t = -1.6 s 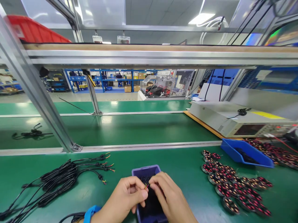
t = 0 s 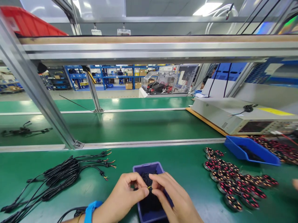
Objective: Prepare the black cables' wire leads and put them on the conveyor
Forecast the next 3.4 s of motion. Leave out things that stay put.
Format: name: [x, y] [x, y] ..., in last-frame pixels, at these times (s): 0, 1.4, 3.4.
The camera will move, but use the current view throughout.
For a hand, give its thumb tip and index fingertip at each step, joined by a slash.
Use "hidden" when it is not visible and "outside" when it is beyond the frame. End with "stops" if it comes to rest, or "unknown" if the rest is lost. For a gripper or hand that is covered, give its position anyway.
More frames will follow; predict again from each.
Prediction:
bundled black cable with wire leads: [77, 212] [76, 213] [116, 208]
left hand: [150, 188]/[145, 193] [153, 192]/[147, 197] [104, 182]/[106, 178]
right hand: [158, 185]/[148, 176] [154, 183]/[151, 181] unknown

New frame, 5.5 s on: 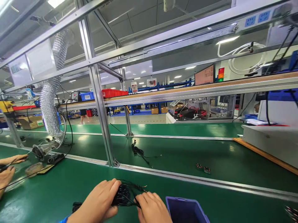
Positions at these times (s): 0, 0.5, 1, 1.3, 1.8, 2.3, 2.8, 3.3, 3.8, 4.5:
bundled black cable with wire leads: [122, 197] [120, 208] outside [170, 221] [171, 215] [169, 212] stops
right hand: [143, 200]/[136, 195] [130, 215]/[130, 213] outside [184, 221]/outside [186, 222]/outside [197, 216]/[183, 211] [193, 220]/[180, 211] [195, 217]/[183, 206] [193, 221]/[183, 214] [193, 212]/[185, 208]

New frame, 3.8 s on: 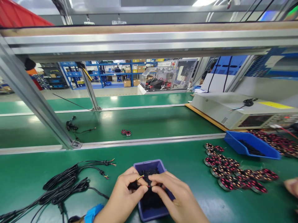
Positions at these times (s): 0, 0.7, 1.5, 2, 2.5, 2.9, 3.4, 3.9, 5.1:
bundled black cable with wire leads: [133, 185] [133, 186] [134, 186] [133, 184] [133, 185] [133, 182] [140, 211] [139, 183] [136, 186]
left hand: [148, 183]/[148, 190] [149, 183]/[147, 190] [149, 188]/[146, 194] [150, 184]/[144, 192] [150, 184]/[145, 191] [145, 186]/[145, 183] [154, 214]/[149, 212] [147, 179]/[146, 186] [146, 179]/[142, 185]
right hand: [156, 182]/[147, 180] [157, 176]/[150, 175] [151, 188]/[146, 187] [157, 177]/[147, 174] [155, 180]/[145, 178] [153, 183]/[148, 188] [155, 188]/[155, 201] [147, 179]/[147, 186] [154, 175]/[150, 182]

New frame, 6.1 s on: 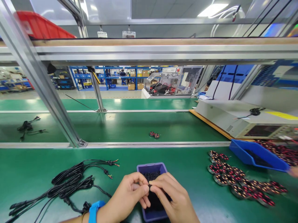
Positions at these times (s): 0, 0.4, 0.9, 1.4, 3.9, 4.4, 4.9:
bundled black cable with wire leads: [142, 187] [141, 189] [142, 189] [141, 188] [137, 126] [133, 129] [133, 129]
left hand: [153, 184]/[148, 187] [151, 188]/[146, 191] [153, 187]/[146, 191] [152, 187]/[146, 191] [155, 123]/[153, 121] [135, 140]/[137, 137] [98, 163]/[100, 155]

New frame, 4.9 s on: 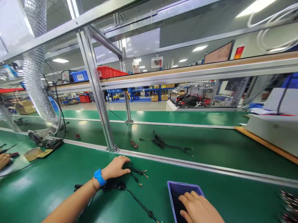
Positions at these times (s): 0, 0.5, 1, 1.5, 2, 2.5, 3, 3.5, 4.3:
bundled black cable with wire leads: [112, 177] [118, 177] [143, 208] [147, 195] stops
left hand: [129, 171]/[131, 163] [128, 154]/[132, 152] [187, 197]/[187, 210] [188, 202]/[186, 209] [189, 206]/[187, 213] [189, 205]/[188, 212] [190, 207]/[188, 215] [193, 209]/[188, 219] [197, 213]/outside
right hand: [188, 206]/[179, 203] [191, 203]/[185, 207] [192, 207]/[187, 212] [198, 206]/[198, 215] [198, 205]/[199, 214] [197, 205]/[198, 216] [194, 207]/[193, 218] [195, 205]/[193, 215] [196, 203]/[187, 204]

